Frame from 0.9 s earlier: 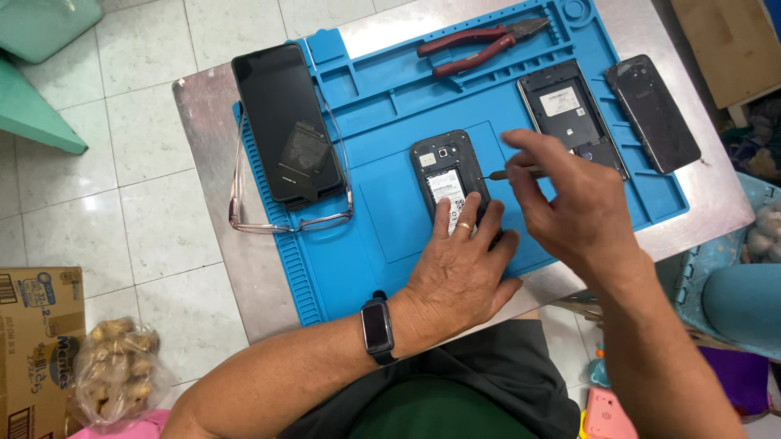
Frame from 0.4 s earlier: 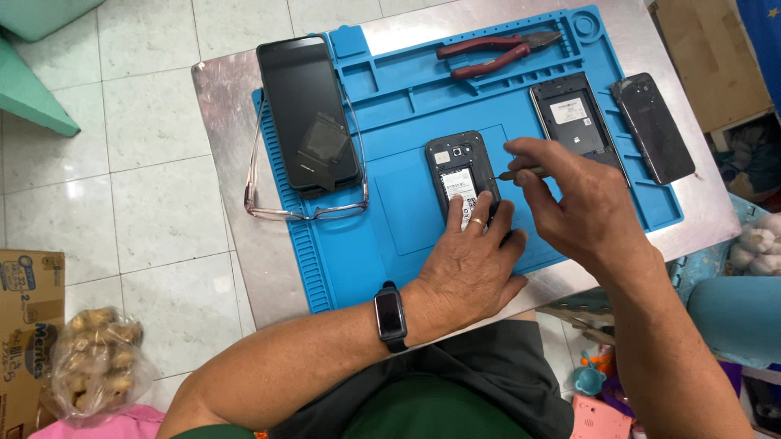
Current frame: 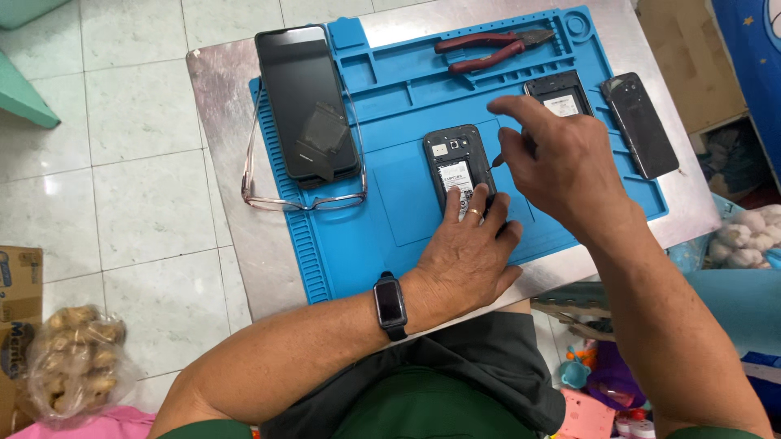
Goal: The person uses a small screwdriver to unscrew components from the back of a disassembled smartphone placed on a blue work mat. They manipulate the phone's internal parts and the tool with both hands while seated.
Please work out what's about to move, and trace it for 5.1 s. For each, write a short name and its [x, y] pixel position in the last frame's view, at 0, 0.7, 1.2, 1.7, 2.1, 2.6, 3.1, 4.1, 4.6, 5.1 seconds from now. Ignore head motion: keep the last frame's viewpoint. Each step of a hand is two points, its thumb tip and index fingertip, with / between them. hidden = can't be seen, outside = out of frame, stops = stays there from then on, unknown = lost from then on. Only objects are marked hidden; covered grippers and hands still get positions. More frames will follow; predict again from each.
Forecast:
small precision screwdriver: [517, 145] [520, 143] [519, 146] [521, 143] [521, 145] [516, 150] [533, 156] [538, 160] [541, 162] [548, 161]
left hand: [518, 273]/[509, 224] [520, 268]/[512, 228] [519, 268]/[512, 228] [519, 273]/[509, 225] [518, 274]/[510, 227] outside outside [547, 297]/[555, 283] [542, 296]/[569, 273] [553, 302]/[560, 277]
right hand: [510, 129]/[495, 108] [520, 144]/[501, 103] [521, 143]/[498, 112] [516, 144]/[501, 93] [499, 142]/[505, 94] [514, 148]/[488, 97] [530, 142]/[519, 103] [494, 135]/[473, 97] [532, 143]/[552, 100] [558, 133]/[589, 94]

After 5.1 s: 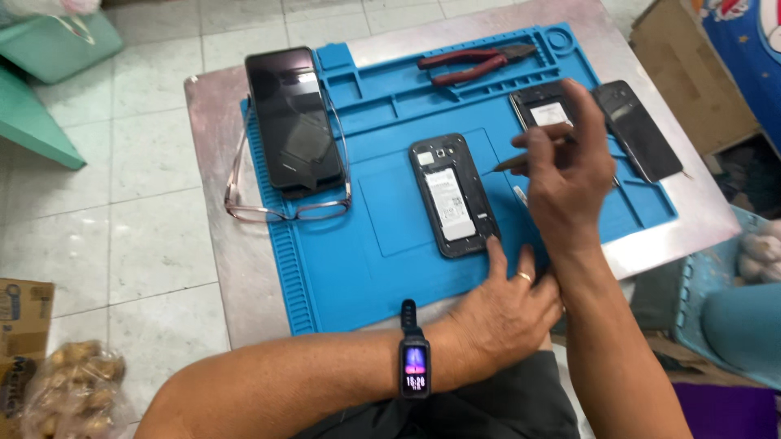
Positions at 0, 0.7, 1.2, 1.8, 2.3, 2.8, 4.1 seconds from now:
small precision screwdriver: [530, 157] [525, 93] [524, 90] [521, 92] [515, 97] [515, 100] [541, 195]
right hand: [537, 129]/[562, 86] [532, 55]/[538, 9] [515, 70]/[523, 17] [507, 70]/[518, 36] [510, 68]/[521, 77] [510, 66]/[513, 71] [564, 165]/[563, 150]

